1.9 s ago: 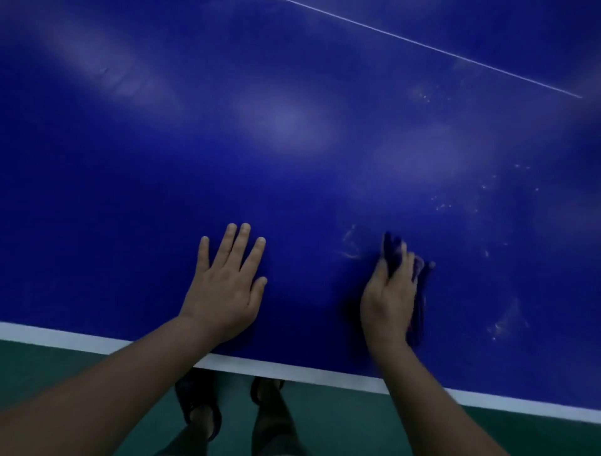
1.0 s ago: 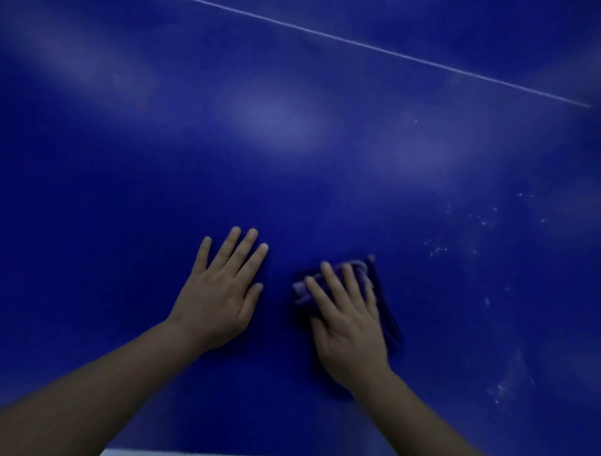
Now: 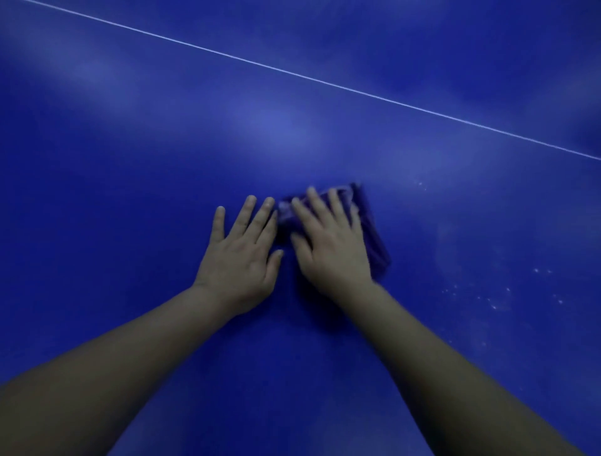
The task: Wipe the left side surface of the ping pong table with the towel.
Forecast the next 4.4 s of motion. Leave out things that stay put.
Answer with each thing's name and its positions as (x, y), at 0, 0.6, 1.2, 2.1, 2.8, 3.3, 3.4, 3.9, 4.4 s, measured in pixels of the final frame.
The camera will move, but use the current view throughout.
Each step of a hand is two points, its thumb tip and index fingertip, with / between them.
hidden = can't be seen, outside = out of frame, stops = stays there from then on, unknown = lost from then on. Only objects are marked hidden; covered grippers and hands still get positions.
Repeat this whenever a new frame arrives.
folded purple towel: (334, 233) (380, 200) (363, 181) (463, 160) (436, 144) (463, 189) (451, 215) (466, 293) (449, 356)
left hand: (279, 249)/(274, 212) (308, 206)/(296, 171) (308, 195)/(297, 164) (364, 207)/(347, 171) (374, 213)/(359, 178) (372, 247)/(359, 209) (372, 253)/(358, 215) (369, 296)/(353, 254) (357, 350)/(343, 303)
right hand: (294, 235)/(297, 204) (343, 203)/(343, 177) (327, 182)/(323, 156) (434, 137)/(444, 121) (404, 130)/(407, 108) (425, 175)/(432, 151) (410, 211)/(409, 181) (424, 289)/(414, 254) (407, 355)/(389, 319)

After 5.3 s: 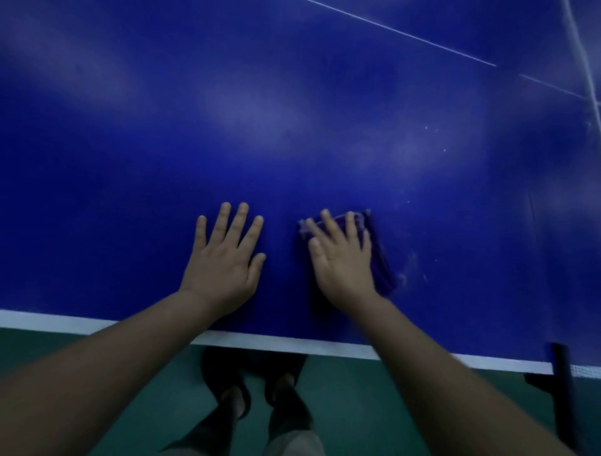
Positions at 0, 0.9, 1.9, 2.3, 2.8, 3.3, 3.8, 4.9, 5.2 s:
folded purple towel: (349, 259) (441, 274) (437, 208) (397, 175) (362, 141) (425, 117) (426, 91) (421, 50) (459, 93)
left hand: (261, 251)/(255, 212) (323, 257)/(318, 224) (349, 203)/(342, 175) (344, 173)/(338, 147) (325, 146)/(319, 125) (358, 128)/(350, 106) (364, 119)/(355, 99) (379, 86)/(370, 64) (383, 85)/(374, 63)
right hand: (312, 239)/(308, 217) (414, 245)/(414, 228) (407, 199)/(397, 185) (369, 166)/(362, 151) (336, 129)/(333, 117) (402, 95)/(404, 85) (405, 67)/(405, 58) (399, 29)/(397, 20) (437, 83)/(427, 79)

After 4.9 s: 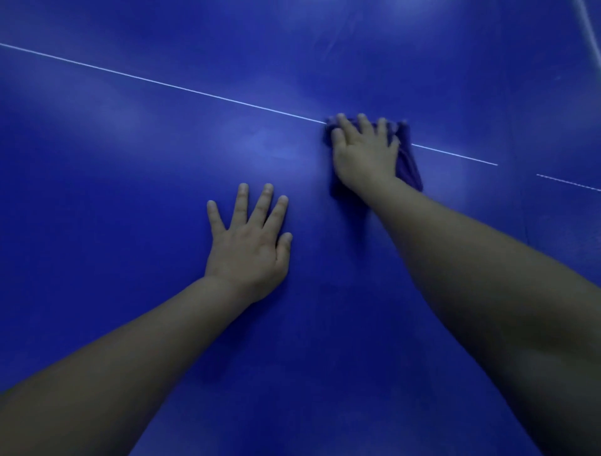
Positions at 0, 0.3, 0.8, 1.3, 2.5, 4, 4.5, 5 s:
folded purple towel: (375, 155) (426, 229) (453, 226) (488, 224) (506, 283) outside outside outside
left hand: (287, 231)/(281, 192) (298, 225)/(290, 187) (338, 234)/(329, 195) (350, 242)/(343, 203) (350, 289)/(341, 247) outside/(314, 441) outside outside
right hand: (337, 131)/(341, 114) (388, 217)/(381, 198) (418, 210)/(409, 190) (454, 201)/(448, 182) (468, 252)/(464, 229) outside outside outside

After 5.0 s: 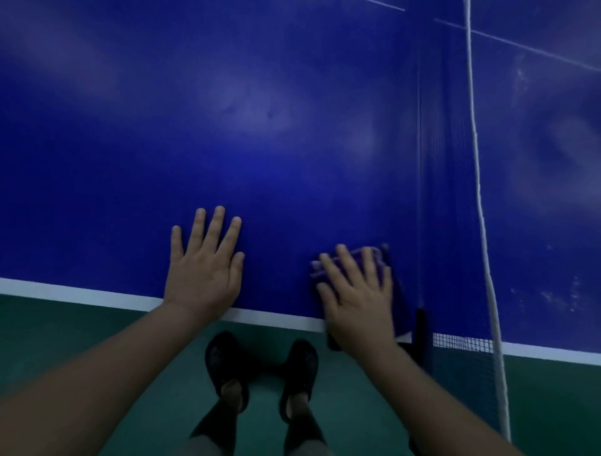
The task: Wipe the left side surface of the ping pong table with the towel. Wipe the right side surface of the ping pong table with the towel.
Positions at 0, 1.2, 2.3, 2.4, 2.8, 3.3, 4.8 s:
folded purple towel: (361, 295) (373, 293) (145, 290) (143, 293) (110, 375) outside (586, 294)
left hand: (239, 252)/(231, 218) (174, 263)/(173, 226) (112, 289)/(106, 264) (114, 292)/(106, 266) (78, 321)/(82, 253) outside (600, 305)/(578, 267)
right hand: (323, 283)/(325, 256) (342, 260)/(357, 241) (172, 293)/(213, 272) (156, 301)/(192, 282) (131, 411)/(219, 352) outside outside/(599, 346)

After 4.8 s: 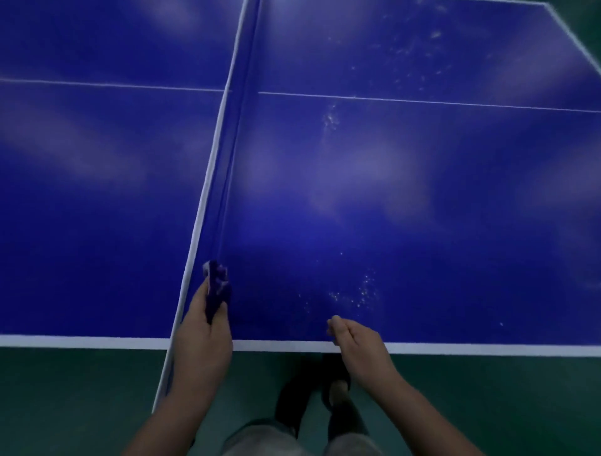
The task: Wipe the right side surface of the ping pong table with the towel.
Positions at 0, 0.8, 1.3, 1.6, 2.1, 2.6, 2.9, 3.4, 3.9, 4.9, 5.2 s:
folded purple towel: (216, 290) (291, 289) (268, 304) (277, 275) (290, 266) (281, 257) (324, 267) (323, 221) (320, 210) (305, 190) (275, 141)
left hand: (224, 296)/(218, 270) (281, 298)/(269, 273) (229, 295)/(231, 282) (230, 289)/(225, 272) (237, 289)/(235, 273) (230, 270)/(233, 258) (243, 265)/(243, 252) (247, 224)/(245, 211) (248, 216)/(244, 205) (252, 205)/(245, 197) (253, 187)/(245, 178)
right hand: (335, 315)/(331, 334) (289, 293)/(279, 288) (241, 313)/(242, 283) (246, 277)/(251, 251) (262, 264)/(268, 241) (254, 257)/(259, 233) (298, 269)/(300, 249) (294, 227)/(302, 202) (299, 222)/(296, 197) (286, 195)/(283, 182) (254, 138)/(257, 124)

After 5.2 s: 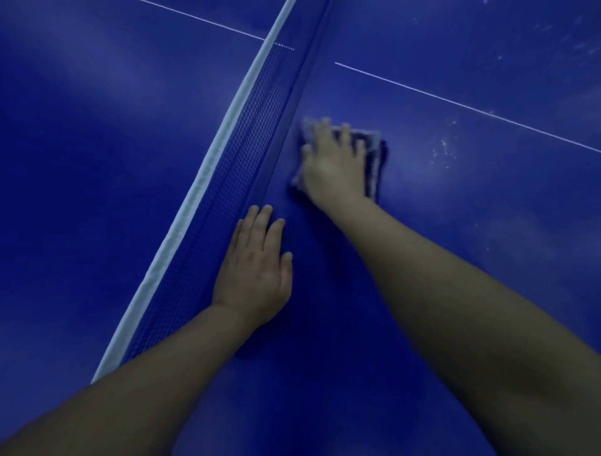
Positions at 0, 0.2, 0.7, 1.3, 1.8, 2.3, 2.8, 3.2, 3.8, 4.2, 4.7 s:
folded purple towel: (341, 165) (363, 247) (386, 238) (403, 166) (400, 147) (395, 158) (408, 171) (419, 127) (438, 180) (460, 139) (486, 147)
left hand: (285, 252)/(274, 222) (280, 251)/(270, 223) (293, 222)/(284, 197) (318, 176)/(304, 149) (326, 182)/(311, 149) (328, 183)/(313, 152) (341, 194)/(317, 159) (341, 195)/(321, 159) (343, 195)/(322, 158) (370, 225)/(350, 184) (383, 247)/(363, 207)
right hand: (307, 151)/(318, 125) (330, 251)/(324, 218) (351, 231)/(351, 203) (372, 155)/(371, 134) (368, 139)/(363, 122) (363, 155)/(356, 135) (378, 158)/(380, 138) (392, 111)/(396, 93) (406, 174)/(401, 148) (426, 127)/(432, 103) (456, 129)/(471, 109)

